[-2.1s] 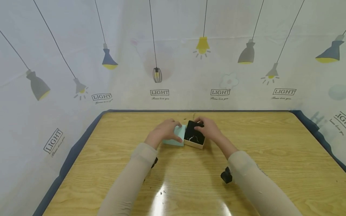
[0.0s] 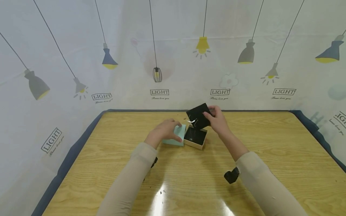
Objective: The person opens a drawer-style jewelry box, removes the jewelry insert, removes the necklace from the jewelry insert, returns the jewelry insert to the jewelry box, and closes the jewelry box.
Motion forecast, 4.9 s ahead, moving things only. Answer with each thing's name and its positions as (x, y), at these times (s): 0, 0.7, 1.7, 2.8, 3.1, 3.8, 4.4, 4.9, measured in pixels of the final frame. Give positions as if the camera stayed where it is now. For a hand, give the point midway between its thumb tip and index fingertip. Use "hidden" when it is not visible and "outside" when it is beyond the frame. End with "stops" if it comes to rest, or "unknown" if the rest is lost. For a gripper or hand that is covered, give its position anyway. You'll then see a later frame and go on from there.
black foam jewelry insert: (200, 116) (199, 113) (196, 110) (197, 111) (195, 113) stops
silver necklace: (191, 121) (191, 113) (193, 109) (199, 114) (198, 116) stops
left hand: (182, 132) (182, 132) (185, 101) (186, 101) (184, 104) (182, 108) stops
right hand: (205, 110) (204, 109) (199, 111) (197, 113) (195, 114) (194, 115) stops

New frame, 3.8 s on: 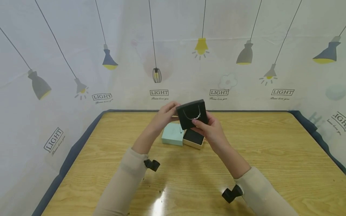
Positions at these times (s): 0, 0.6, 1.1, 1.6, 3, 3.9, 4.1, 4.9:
silver necklace: (195, 117) (196, 116) (196, 118) (196, 119) (193, 120) (187, 117) (187, 118) (184, 117)
left hand: (181, 108) (181, 108) (183, 109) (182, 110) (180, 109) (175, 104) (173, 103) (176, 102)

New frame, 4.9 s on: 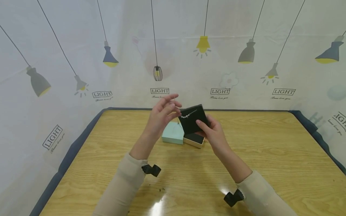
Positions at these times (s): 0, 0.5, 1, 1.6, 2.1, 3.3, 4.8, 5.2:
silver necklace: (185, 116) (185, 119) (184, 119) (185, 120) (186, 122) (186, 123) (184, 123) (184, 125)
left hand: (177, 101) (180, 104) (177, 100) (173, 97) (179, 102) (182, 110) (185, 118) (185, 120)
right hand: (195, 118) (195, 119) (194, 121) (194, 120) (194, 120) (194, 120) (191, 121) (191, 123)

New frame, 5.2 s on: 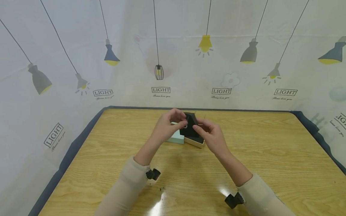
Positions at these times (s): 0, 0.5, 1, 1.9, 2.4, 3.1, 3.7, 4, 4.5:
black foam jewelry insert: (190, 124) (191, 122) (191, 121) (191, 122) (192, 125) (194, 127) (195, 127) (197, 127) (199, 128)
silver necklace: (185, 125) (186, 128) (186, 129) (185, 132) (182, 128) (178, 124) (175, 123) (175, 123) (166, 120)
left hand: (187, 119) (188, 121) (188, 123) (188, 123) (188, 118) (180, 108) (175, 105) (173, 105) (168, 103)
right hand: (192, 122) (192, 124) (193, 125) (194, 125) (194, 127) (200, 127) (202, 127) (203, 127) (205, 126)

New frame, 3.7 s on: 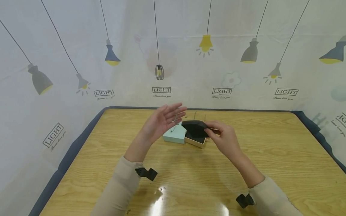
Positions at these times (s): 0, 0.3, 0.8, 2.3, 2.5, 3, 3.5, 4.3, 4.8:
black foam jewelry insert: (196, 127) (197, 127) (199, 127) (203, 128) (203, 127) (204, 127) (204, 127) (201, 131) (201, 132)
silver necklace: (176, 122) (175, 122) (167, 120) (141, 130) (140, 137) (147, 135) (144, 137) stops
left hand: (175, 105) (173, 105) (169, 103) (149, 118) (151, 127) (146, 138) (145, 137) (176, 131) (180, 133)
right hand: (202, 127) (204, 126) (206, 126) (210, 125) (210, 124) (210, 124) (210, 124) (208, 124) (205, 128)

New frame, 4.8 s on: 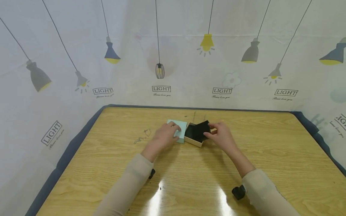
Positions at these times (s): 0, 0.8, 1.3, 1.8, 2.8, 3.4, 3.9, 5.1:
black foam jewelry insert: (201, 131) (195, 132) (194, 132) stops
left hand: (180, 133) (180, 133) (180, 133) (180, 133) (180, 133) (179, 133) (180, 134) (173, 131)
right hand: (205, 128) (198, 135) (195, 141) (196, 141) (197, 142) (198, 142) (197, 142) (195, 133)

